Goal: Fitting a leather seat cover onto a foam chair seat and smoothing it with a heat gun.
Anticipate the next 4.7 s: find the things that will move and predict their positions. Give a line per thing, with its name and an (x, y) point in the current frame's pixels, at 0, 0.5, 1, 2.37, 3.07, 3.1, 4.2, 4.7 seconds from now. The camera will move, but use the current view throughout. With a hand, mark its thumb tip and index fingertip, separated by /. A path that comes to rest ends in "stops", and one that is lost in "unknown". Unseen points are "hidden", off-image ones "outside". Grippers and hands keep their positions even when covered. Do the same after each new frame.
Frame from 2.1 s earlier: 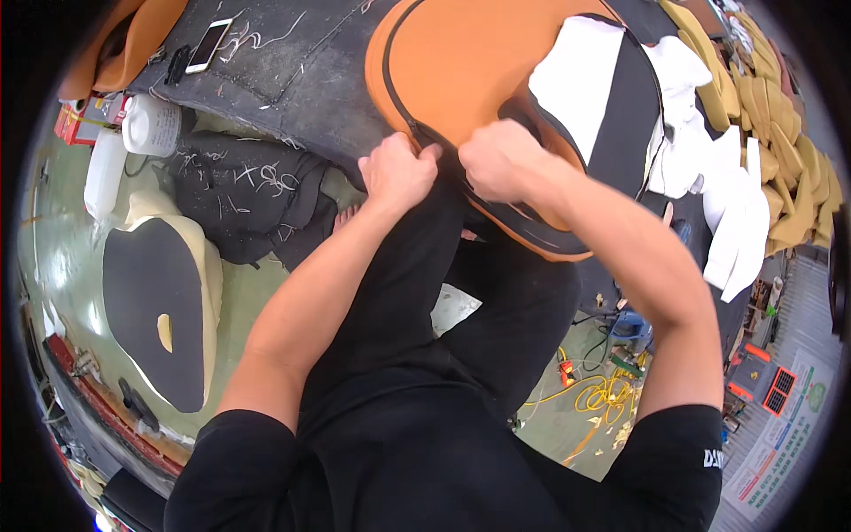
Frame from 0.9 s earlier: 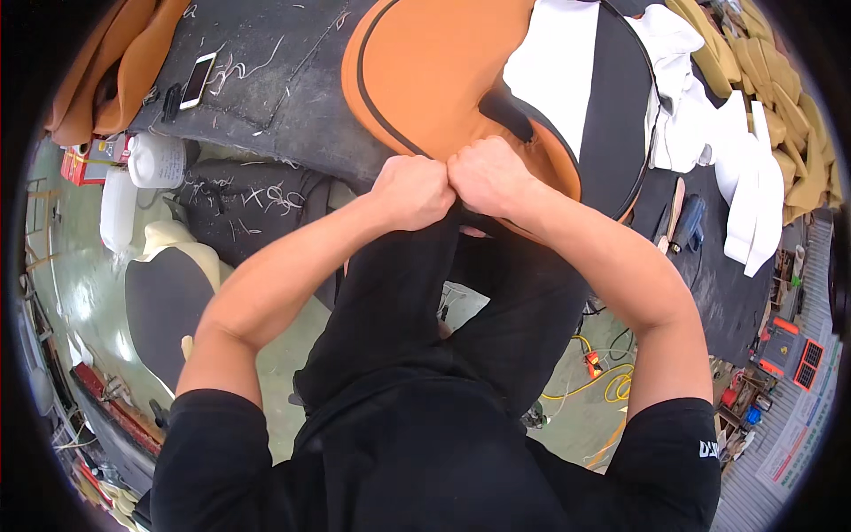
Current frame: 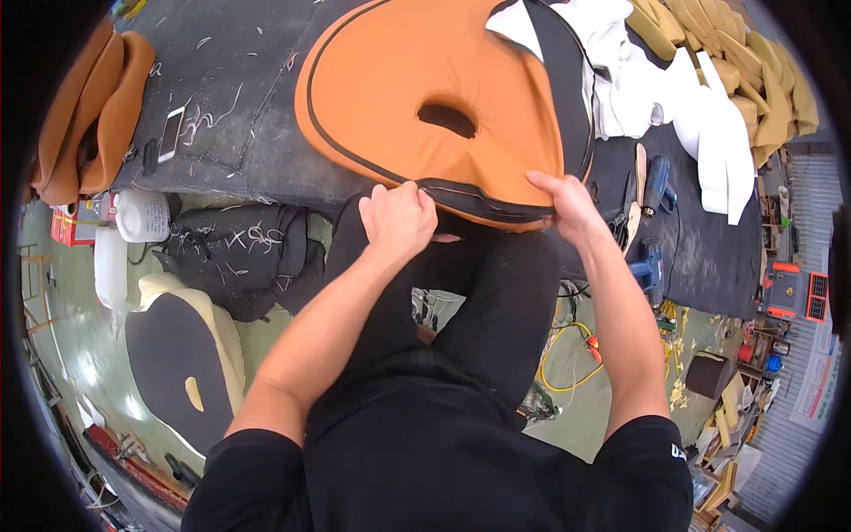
orange foam seat cushion with zippered cover: (448, 93) (452, 97) (442, 103) (433, 109) (428, 101) (427, 100) (431, 103) (434, 103)
left hand: (425, 196)/(411, 205) (342, 143)/(329, 142) (345, 145)/(329, 168) (334, 147)/(328, 171) (345, 138)/(339, 171) (345, 137)/(337, 170) (343, 133)/(340, 127) (335, 138)/(330, 138)
right hand: (526, 169)/(520, 174) (429, 179)/(429, 188) (374, 146)/(388, 140) (346, 154)/(376, 164) (372, 135)/(382, 135) (373, 134)/(384, 134) (372, 174)/(383, 175) (371, 172)/(382, 172)

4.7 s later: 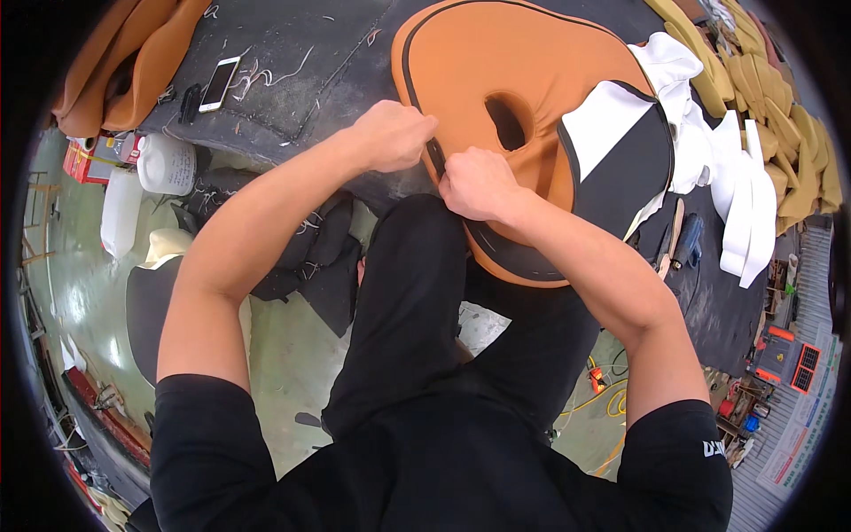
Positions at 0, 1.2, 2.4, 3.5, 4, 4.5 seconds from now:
left hand: (421, 137)/(414, 135) (455, 205)/(442, 200) (440, 182)/(427, 180) (456, 224)/(451, 219) (529, 269)/(514, 269) (452, 150)/(391, 125)
right hand: (453, 183)/(461, 184) (561, 173)/(546, 180) (571, 216)/(580, 230) (487, 236)/(488, 237) (582, 158)/(608, 159) (557, 135)/(546, 134)

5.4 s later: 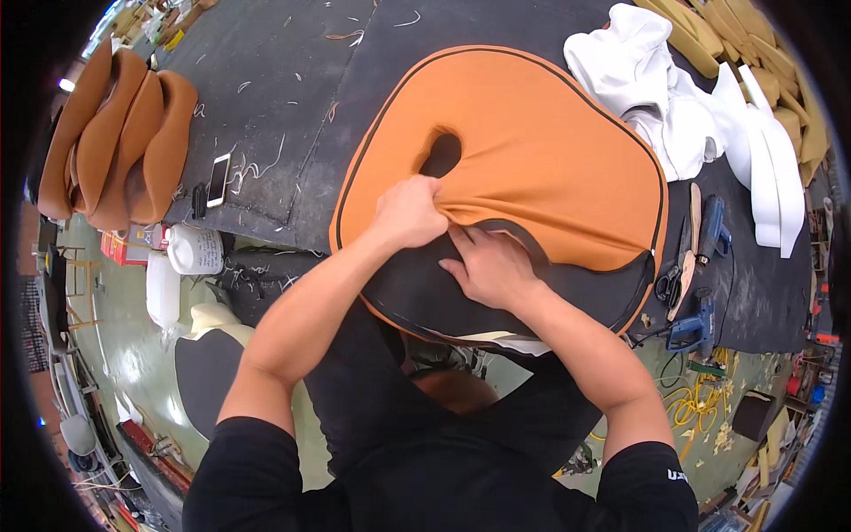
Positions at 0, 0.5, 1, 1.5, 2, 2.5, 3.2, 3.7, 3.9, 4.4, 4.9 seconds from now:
orange foam seat cushion with zippered cover: (499, 197) (499, 186) (502, 177) (492, 188) (487, 192) (499, 160) (492, 165) (490, 170) (493, 171) (488, 167) (487, 195)
left hand: (429, 214)/(432, 206) (445, 225)/(449, 219) (452, 263)/(451, 254) (451, 290)/(455, 285) (365, 258)/(355, 248) (349, 188)/(350, 162) (342, 201)/(334, 198) (396, 252)/(384, 250) (430, 252)/(414, 257) (415, 227)/(416, 249) (392, 221)/(372, 241)
right hand: (449, 260)/(452, 228) (426, 252)/(414, 241) (451, 289)/(452, 260) (507, 255)/(504, 254) (519, 271)/(519, 299) (505, 230)/(503, 257) (504, 233)/(503, 264) (496, 230)/(496, 259) (493, 225)/(492, 252) (491, 211)/(491, 230) (433, 218)/(427, 235)

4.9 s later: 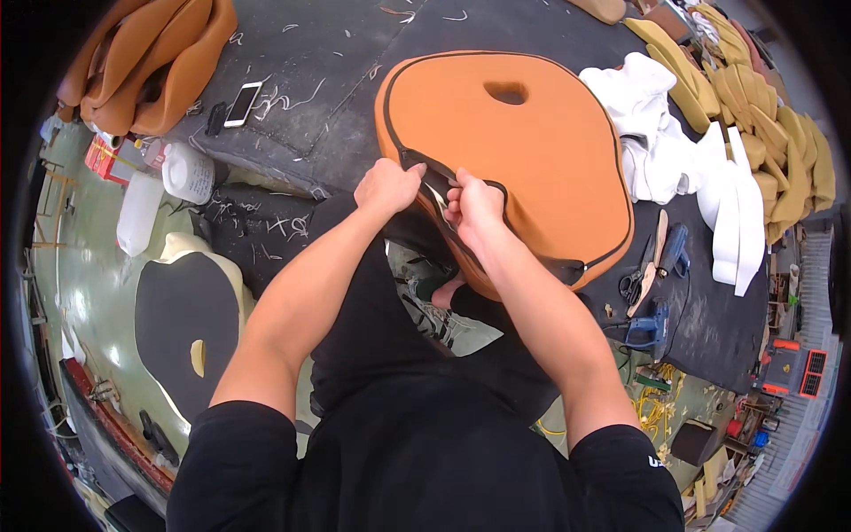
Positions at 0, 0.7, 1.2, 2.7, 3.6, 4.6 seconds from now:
orange foam seat cushion with zippered cover: (508, 166) (507, 164) (504, 165) (490, 160) stops
left hand: (423, 169)/(395, 185) (413, 166)/(393, 186) (421, 177)/(400, 198) (428, 168)/(424, 198) (431, 182)/(397, 187) (423, 169)/(412, 178)
right hand: (461, 173)/(452, 186) (441, 166)/(445, 163) (438, 173)/(446, 165) (442, 176)/(442, 167) (441, 167)/(452, 161) (448, 154)/(456, 154)

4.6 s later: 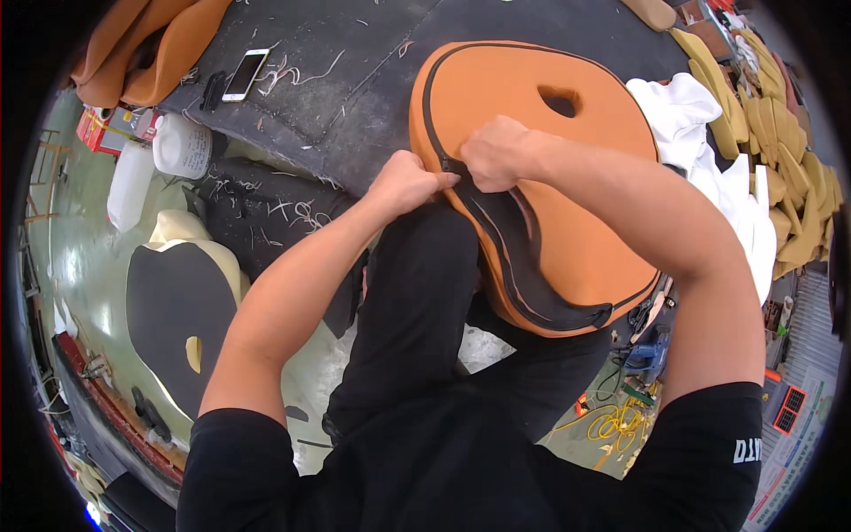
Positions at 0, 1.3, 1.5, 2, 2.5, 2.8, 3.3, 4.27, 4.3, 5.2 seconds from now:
orange foam seat cushion with zippered cover: (539, 180) (537, 175) (536, 176) (542, 174) (548, 173) (556, 174) (554, 175) (545, 170) (545, 171) (550, 177)
left hand: (452, 180)/(437, 186) (430, 166)/(421, 161) (446, 182)/(437, 183) (471, 190)/(454, 192) (469, 184)/(453, 189) (470, 186)/(450, 191) (467, 186)/(448, 190) (470, 187)/(452, 194) (470, 187)/(453, 194) (495, 217)/(487, 215)
right hand: (485, 170)/(493, 168) (482, 205)/(484, 205) (475, 198)/(488, 201) (513, 211)/(516, 208) (507, 210)/(514, 202) (510, 212)/(509, 201) (508, 208)/(508, 196) (531, 209)/(534, 208) (531, 211)/(535, 210) (521, 237)/(523, 235)

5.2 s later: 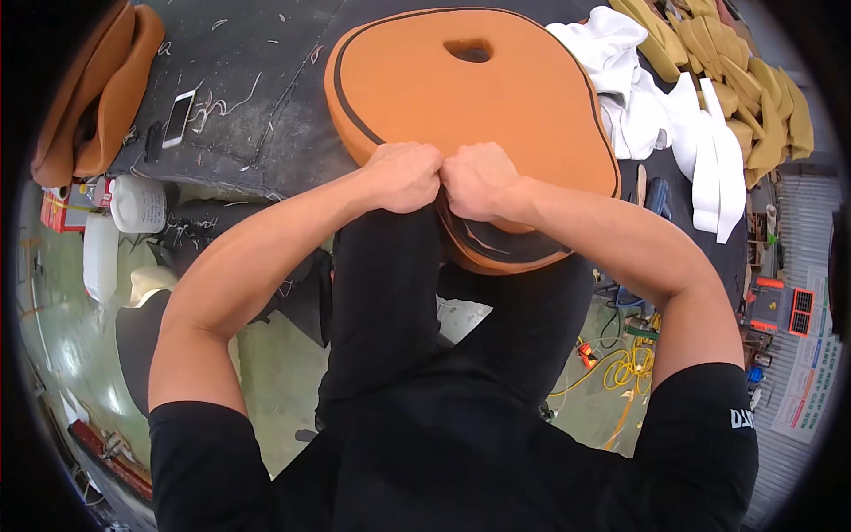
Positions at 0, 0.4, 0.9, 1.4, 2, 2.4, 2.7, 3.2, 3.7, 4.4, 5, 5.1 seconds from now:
orange foam seat cushion with zippered cover: (472, 126) (482, 128) (485, 126) (488, 128) (484, 125) (488, 128) (497, 130) (504, 136) (513, 137) (517, 137) (517, 137) (509, 136)
left hand: (427, 179)/(422, 180) (446, 183)/(431, 189) (441, 183)/(430, 191) (442, 186)/(430, 194) (455, 213)/(438, 215) (480, 233)/(461, 237) (496, 236)/(478, 243) (496, 235)/(479, 243) (551, 214)/(515, 206) (537, 212)/(534, 209) (488, 249)/(503, 220) (487, 251)/(502, 222)
right hand: (460, 191)/(463, 191) (504, 211)/(510, 208) (484, 209)/(497, 208) (507, 196)/(511, 190) (489, 242)/(499, 237) (517, 239)/(523, 232) (540, 258)/(547, 250) (532, 218)/(528, 210) (583, 217)/(584, 215) (575, 216)/(577, 203) (537, 241)/(545, 235) (514, 248)/(524, 244)

